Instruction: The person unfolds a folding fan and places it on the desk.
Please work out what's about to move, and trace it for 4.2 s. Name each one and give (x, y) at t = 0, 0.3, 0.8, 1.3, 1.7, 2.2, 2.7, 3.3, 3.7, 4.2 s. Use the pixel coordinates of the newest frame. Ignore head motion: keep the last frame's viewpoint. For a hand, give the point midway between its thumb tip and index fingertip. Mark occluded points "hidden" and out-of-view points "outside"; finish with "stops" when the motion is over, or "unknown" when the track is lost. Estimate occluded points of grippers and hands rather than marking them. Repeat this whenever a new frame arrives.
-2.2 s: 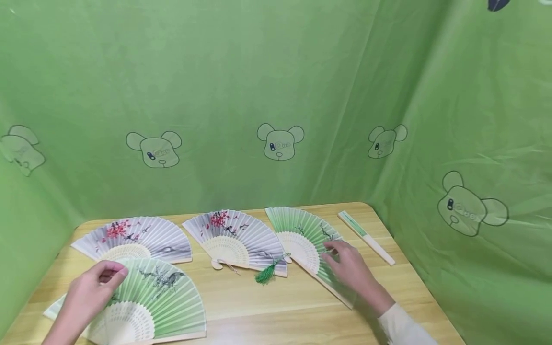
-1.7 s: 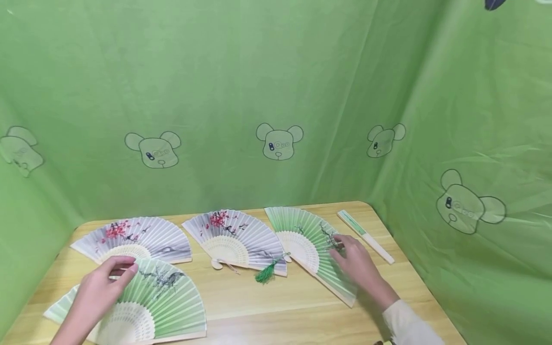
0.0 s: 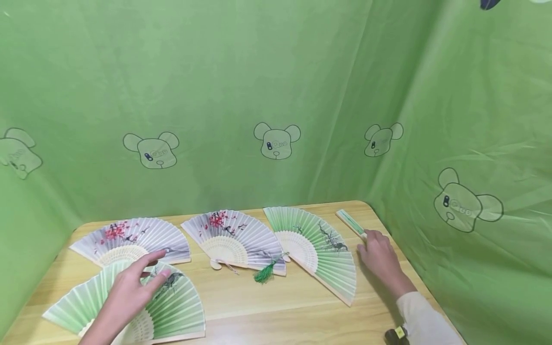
left hand: (184, 258) (191, 256) (199, 254) (209, 252) (216, 249) (227, 246) (240, 242) (249, 241) (259, 240) (269, 240)
right hand: (375, 236) (377, 235) (379, 235) (379, 236) (380, 237) (380, 238) (381, 246) stops

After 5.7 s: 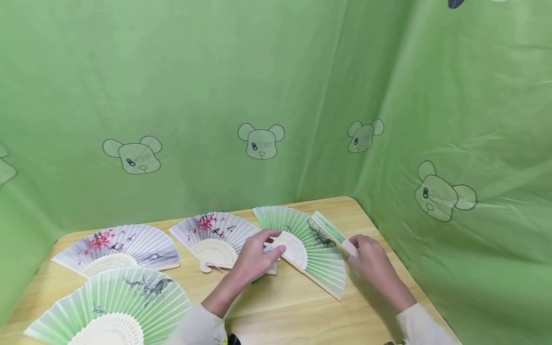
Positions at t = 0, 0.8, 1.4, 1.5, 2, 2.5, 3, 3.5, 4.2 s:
green folding fan: (345, 243) (337, 250) (327, 252) (326, 254) (318, 256) (310, 256) (294, 257) (279, 261) (252, 263)
left hand: (297, 238) (313, 235) (322, 236) (322, 235) (318, 233) (309, 232) (295, 233) (279, 237) (252, 239)
right hand: (362, 247) (356, 253) (346, 256) (344, 257) (338, 260) (330, 259) (316, 263) (299, 267) (273, 269)

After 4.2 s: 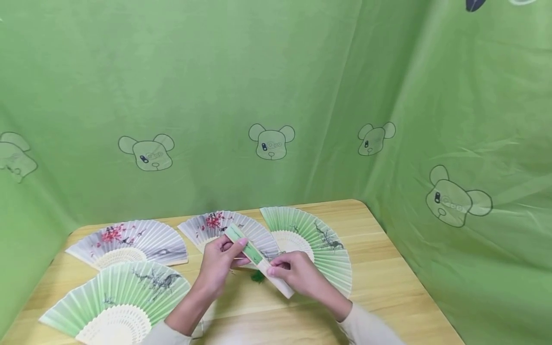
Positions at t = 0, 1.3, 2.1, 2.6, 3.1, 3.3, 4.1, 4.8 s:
green folding fan: (260, 262) (240, 254) (244, 257) (247, 256) (247, 257) (246, 257) (247, 252) (247, 246)
left hand: (260, 238) (246, 247) (252, 250) (256, 249) (257, 251) (257, 253) (253, 248) (247, 246)
right hand: (280, 269) (264, 261) (263, 258) (265, 260) (266, 260) (267, 261) (269, 256) (273, 251)

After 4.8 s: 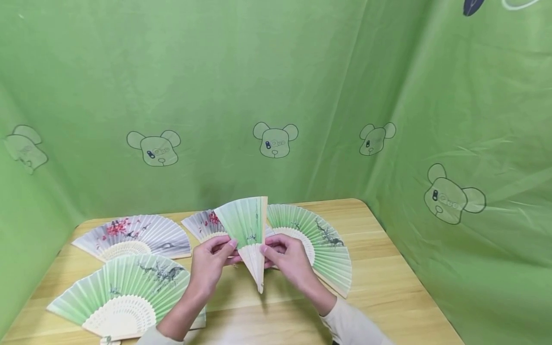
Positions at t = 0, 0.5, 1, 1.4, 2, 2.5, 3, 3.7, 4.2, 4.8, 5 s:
green folding fan: (249, 240) (251, 237) (251, 235) (251, 234) (251, 232) (252, 230) (253, 227) (254, 224) (254, 221) stops
left hand: (250, 240) (249, 239) (246, 239) (242, 238) (241, 237) (238, 236) (237, 235) (234, 234) stops
right hand: (275, 245) (279, 244) (281, 244) (281, 244) (282, 242) (285, 239) (287, 238) (291, 237) (292, 235) stops

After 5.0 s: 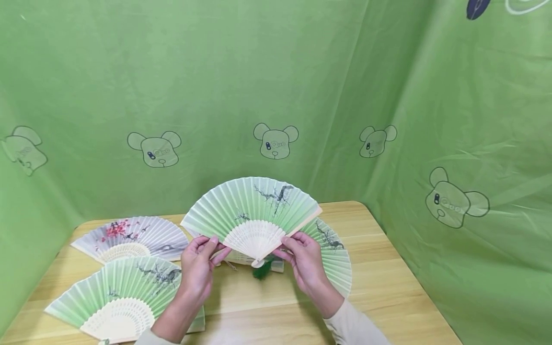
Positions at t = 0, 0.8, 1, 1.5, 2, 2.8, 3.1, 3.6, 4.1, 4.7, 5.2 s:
green folding fan: (254, 219) (254, 215) (254, 214) (255, 212) (255, 211) (250, 210) (245, 210) (243, 217) (243, 233) (250, 247) (261, 268)
left hand: (230, 237) (230, 236) (229, 236) (227, 236) (226, 236) (220, 235) (216, 235) (211, 236) (202, 240) (202, 257) (204, 276)
right hand: (295, 236) (298, 235) (298, 236) (298, 233) (299, 235) (308, 235) (315, 236) (320, 244) (324, 268) (339, 285) (353, 309)

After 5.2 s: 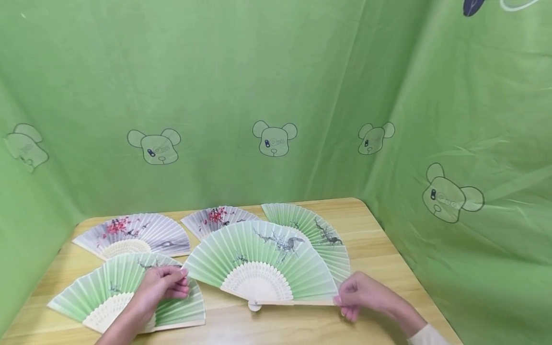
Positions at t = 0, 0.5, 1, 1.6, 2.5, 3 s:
green folding fan: (260, 264) (263, 282) (266, 289) stops
left hand: (204, 271) (205, 288) (206, 294) (206, 304) stops
right hand: (351, 303) (356, 324) (360, 329) (364, 327) (360, 314) (358, 309)

